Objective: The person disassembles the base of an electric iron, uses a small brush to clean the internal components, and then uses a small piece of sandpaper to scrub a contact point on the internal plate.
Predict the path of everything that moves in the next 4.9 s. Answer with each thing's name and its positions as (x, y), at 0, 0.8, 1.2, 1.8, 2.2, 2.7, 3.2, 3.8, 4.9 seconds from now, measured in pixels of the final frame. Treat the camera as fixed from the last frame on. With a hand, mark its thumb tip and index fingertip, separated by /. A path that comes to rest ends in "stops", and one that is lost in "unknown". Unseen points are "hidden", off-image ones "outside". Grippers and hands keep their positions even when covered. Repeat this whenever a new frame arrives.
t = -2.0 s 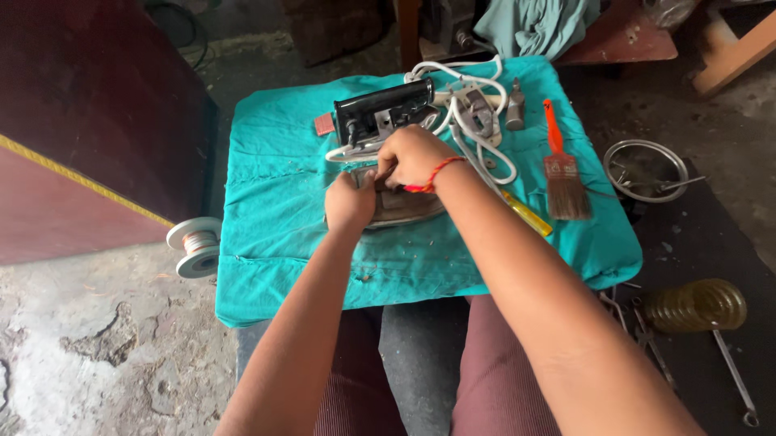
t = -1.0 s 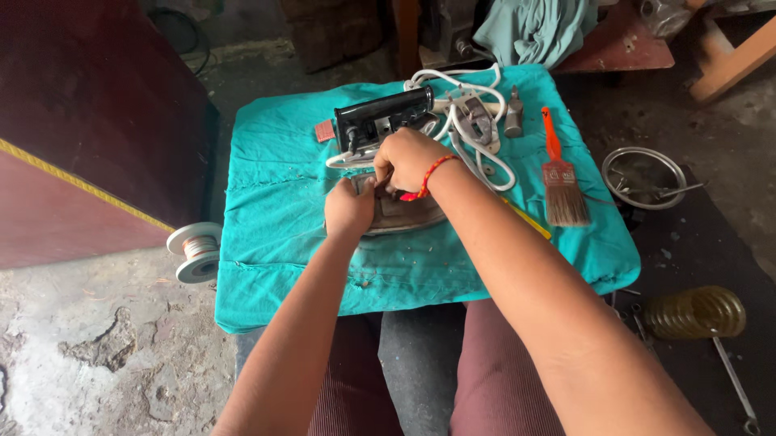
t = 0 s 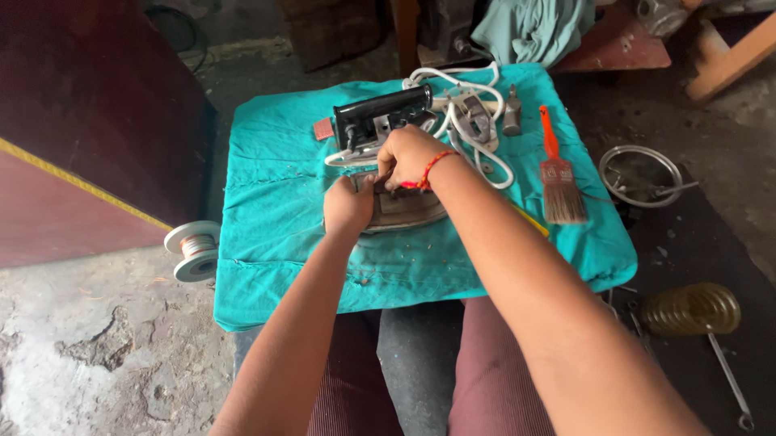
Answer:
small piece of sandpaper: (382, 182) (420, 178) (402, 179) (393, 179) (421, 175) (420, 178) (379, 182) (396, 181) (402, 181)
right hand: (391, 189)/(385, 175) (426, 184)/(420, 170) (407, 189)/(404, 176) (400, 188)/(393, 175) (427, 184)/(420, 170) (424, 187)/(417, 174) (389, 189)/(383, 174) (406, 188)/(399, 174) (409, 192)/(403, 178)

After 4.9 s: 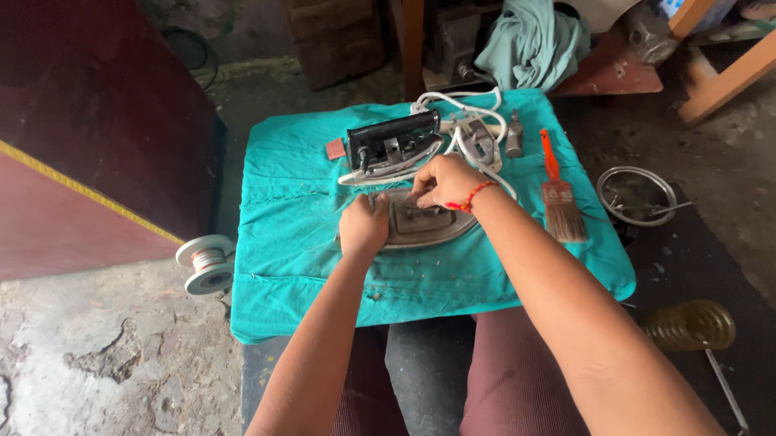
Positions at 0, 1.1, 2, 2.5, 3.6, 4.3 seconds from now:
small piece of sandpaper: (415, 197) (450, 209) (446, 190) (435, 210) (423, 220) (430, 214)
right hand: (421, 208)/(415, 195) (440, 216)/(448, 203) (436, 200)/(442, 182) (426, 204)/(445, 193) (416, 234)/(423, 213) (423, 220)/(434, 206)

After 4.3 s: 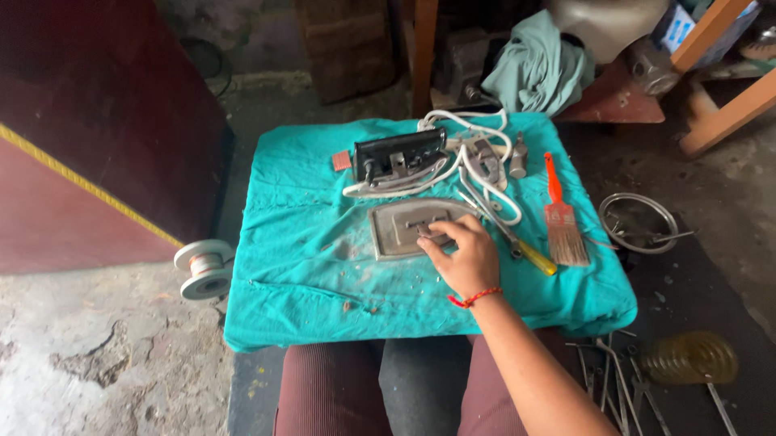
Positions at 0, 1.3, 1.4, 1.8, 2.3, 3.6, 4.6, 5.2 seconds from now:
metal iron soleplate: (417, 226) (418, 229) (415, 230) (414, 229) (411, 232) (400, 236) (396, 239) (391, 218)
small piece of sandpaper: (428, 234) hidden hidden hidden hidden (424, 208) hidden hidden
left hand: (429, 289)/(433, 274) (402, 268)/(372, 201) (402, 268)/(371, 201) (399, 270)/(373, 201) (401, 270)/(371, 200) (373, 232)/(354, 225) (371, 229)/(360, 220) (377, 233)/(365, 239)
right hand: (421, 239)/(432, 227) (422, 239)/(420, 239) (434, 229)/(432, 228) (423, 249)/(423, 251) (447, 240)/(445, 242) (405, 212)/(430, 200) (395, 237)/(399, 230) (388, 226)/(400, 217)

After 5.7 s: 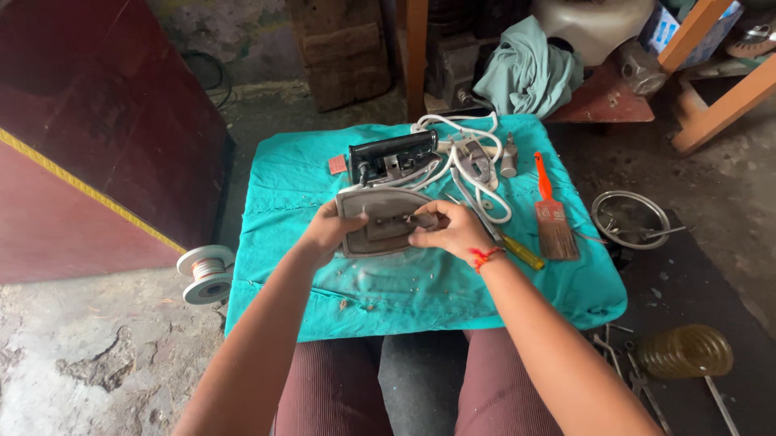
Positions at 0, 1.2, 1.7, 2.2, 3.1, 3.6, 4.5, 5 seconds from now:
metal iron soleplate: (387, 222) (392, 210) (391, 211) (393, 213) (395, 214) (403, 213) (395, 214) (395, 210)
small piece of sandpaper: (426, 220) hidden hidden (421, 224) (433, 218) (443, 213) hidden hidden
left hand: (364, 218)/(365, 202) (366, 200)/(369, 198) (367, 200)/(367, 196) (372, 199)/(370, 197) stops
right hand: (413, 237)/(418, 219) (397, 239)/(391, 239) (409, 234)/(401, 233) (421, 223)/(416, 221) (430, 221)/(424, 222) (440, 213)/(436, 214) (411, 233)/(409, 231) (405, 234)/(402, 235)

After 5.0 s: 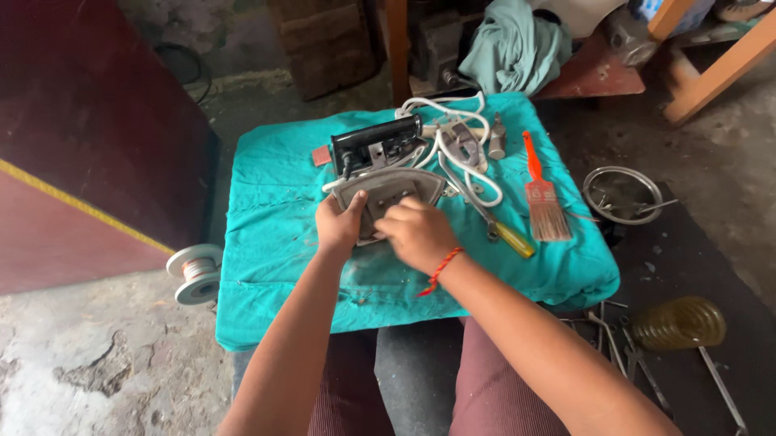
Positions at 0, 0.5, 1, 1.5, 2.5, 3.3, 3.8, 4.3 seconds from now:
left hand: (364, 191)/(361, 189) (366, 189)/(358, 201) (369, 189)/(357, 199) (369, 190)/(359, 199) (363, 190)/(354, 189) (344, 188)/(351, 188) (344, 185)/(349, 188) (354, 183)/(350, 196)
right hand: (394, 226)/(391, 228) (392, 221)/(387, 220) (410, 215)/(403, 214) (391, 225)/(381, 223) (430, 204)/(424, 207) (387, 230)/(385, 233) (402, 220)/(398, 223) (428, 198)/(424, 201)

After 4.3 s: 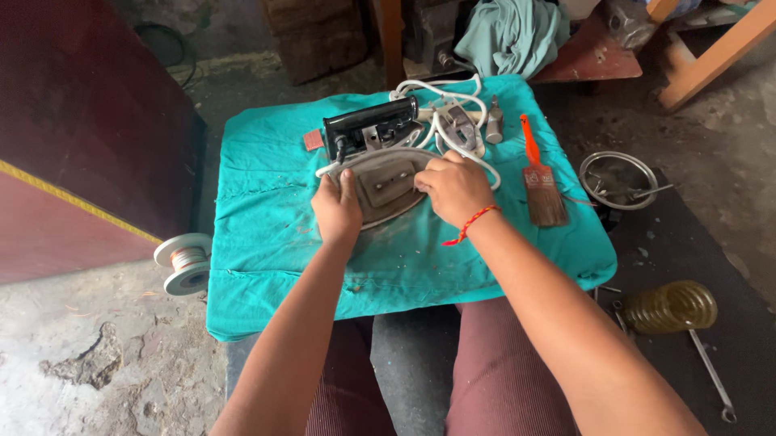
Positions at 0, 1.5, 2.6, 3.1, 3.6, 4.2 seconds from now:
metal iron soleplate: (386, 187) (385, 185) (385, 186) (383, 185) (384, 188) (402, 186)
small piece of sandpaper: (420, 187) (421, 178) hidden (386, 205) (441, 168) (451, 167)
left hand: (345, 171)/(342, 184) (349, 171)/(345, 181) (350, 171)/(340, 189) (348, 170)/(338, 190) (357, 182)/(348, 172) (390, 195)/(393, 183)
right hand: (422, 185)/(417, 189) (418, 180)/(418, 171) (415, 191)/(409, 193) (398, 203)/(389, 203) (439, 169)/(440, 167) (446, 167)/(448, 160)

